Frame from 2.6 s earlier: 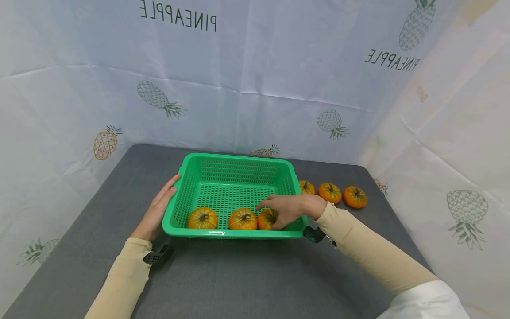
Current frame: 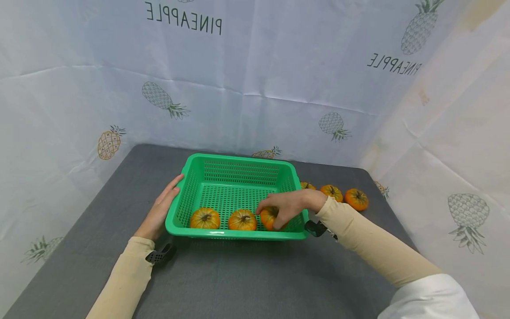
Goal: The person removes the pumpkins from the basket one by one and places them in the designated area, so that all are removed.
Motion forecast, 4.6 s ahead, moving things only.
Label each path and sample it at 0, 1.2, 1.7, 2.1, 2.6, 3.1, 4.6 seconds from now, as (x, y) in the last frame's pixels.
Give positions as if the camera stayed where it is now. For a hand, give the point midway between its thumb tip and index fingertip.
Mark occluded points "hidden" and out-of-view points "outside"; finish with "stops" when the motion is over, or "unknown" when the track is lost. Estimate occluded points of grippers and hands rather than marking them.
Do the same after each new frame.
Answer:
small orange pumpkin: (271, 218) (274, 214) (281, 206) (288, 201) (292, 194) (296, 190) (319, 194)
right hand: (265, 224) (266, 222) (274, 212) (279, 205) (285, 195) (291, 191) (315, 195)

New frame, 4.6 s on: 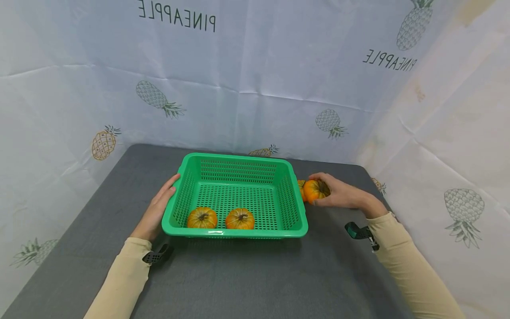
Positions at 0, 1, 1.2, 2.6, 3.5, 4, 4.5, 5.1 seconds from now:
small orange pumpkin: (316, 191) (313, 204) (312, 205) (309, 212) (308, 216) stops
right hand: (312, 192) (309, 205) (307, 206) (298, 215) (294, 219) (294, 220) (300, 214) (308, 193)

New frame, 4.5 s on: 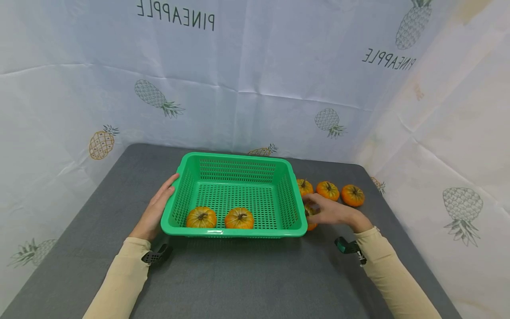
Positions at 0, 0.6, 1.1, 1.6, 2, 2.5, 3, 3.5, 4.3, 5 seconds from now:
right hand: (299, 213) (307, 192) (293, 183) (276, 178) (269, 176) (253, 177) (240, 182) (232, 188) (231, 209) (231, 223)

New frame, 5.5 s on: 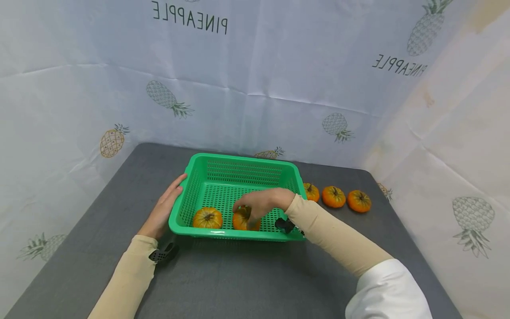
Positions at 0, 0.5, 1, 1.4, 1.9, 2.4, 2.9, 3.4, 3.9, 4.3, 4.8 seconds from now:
small orange pumpkin: (246, 220) (243, 207) (242, 200) stops
right hand: (238, 222) (236, 206) (234, 197) stops

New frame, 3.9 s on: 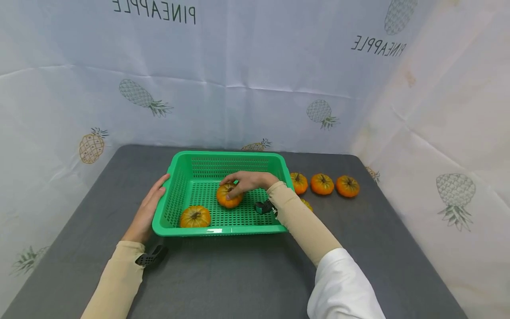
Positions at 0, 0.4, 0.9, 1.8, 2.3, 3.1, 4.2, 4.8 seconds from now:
small orange pumpkin: (229, 195) (229, 196) (229, 195) (229, 196) (229, 195) (238, 188) (254, 179) (261, 175)
right hand: (221, 193) (221, 193) (221, 194) (220, 195) (220, 197) (230, 189) (246, 180) (252, 176)

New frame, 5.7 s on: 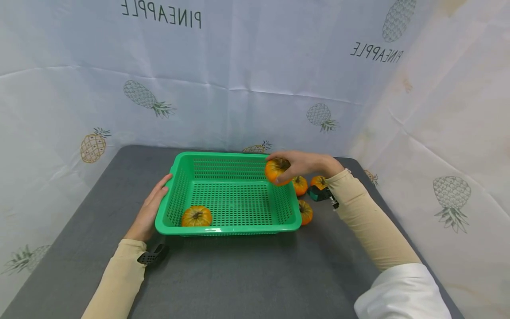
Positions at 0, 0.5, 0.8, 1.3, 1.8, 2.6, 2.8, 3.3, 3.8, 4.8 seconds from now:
small orange pumpkin: (278, 171) (288, 169) (294, 168) (304, 169) (310, 172) (319, 177) (320, 179) (325, 185) (327, 189) (328, 200)
right hand: (269, 172) (279, 169) (286, 168) (296, 168) (303, 172) (311, 176) (313, 177) (318, 182) (320, 187) (322, 198)

